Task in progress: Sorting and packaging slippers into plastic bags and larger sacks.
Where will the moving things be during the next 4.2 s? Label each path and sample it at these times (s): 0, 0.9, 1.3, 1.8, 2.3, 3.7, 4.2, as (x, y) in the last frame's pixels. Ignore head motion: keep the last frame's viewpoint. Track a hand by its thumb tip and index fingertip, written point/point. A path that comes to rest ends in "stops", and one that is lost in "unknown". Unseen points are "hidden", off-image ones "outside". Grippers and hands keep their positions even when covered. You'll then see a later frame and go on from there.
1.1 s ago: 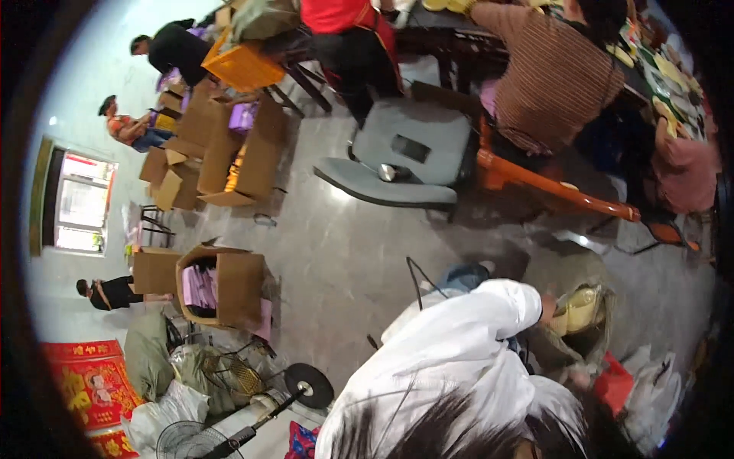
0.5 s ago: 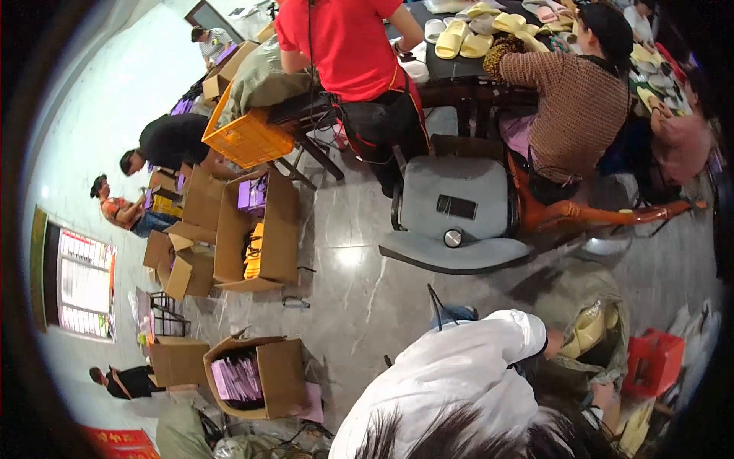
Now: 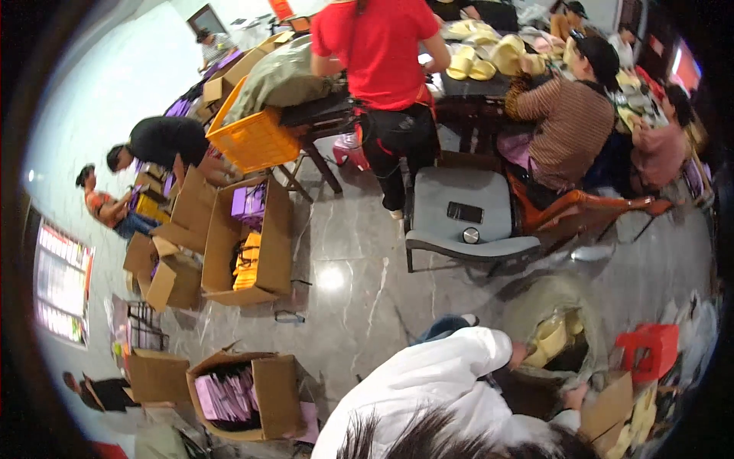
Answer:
green woven sack of yellow slippers: (553, 333) (471, 351) (396, 347) (361, 326) (305, 252) (272, 169) (257, 167)
left hand: (509, 361)/(509, 356) (399, 366)/(399, 359) (351, 341)/(347, 340) (317, 311)/(321, 312) (300, 207)/(309, 204) (244, 205)/(245, 205) (216, 202)/(224, 204)
right hand: (568, 374)/(566, 373) (520, 372)/(514, 370) (444, 382)/(444, 381) (405, 369)/(409, 372) (334, 273)/(339, 279) (270, 164)/(274, 173) (268, 175)/(275, 181)

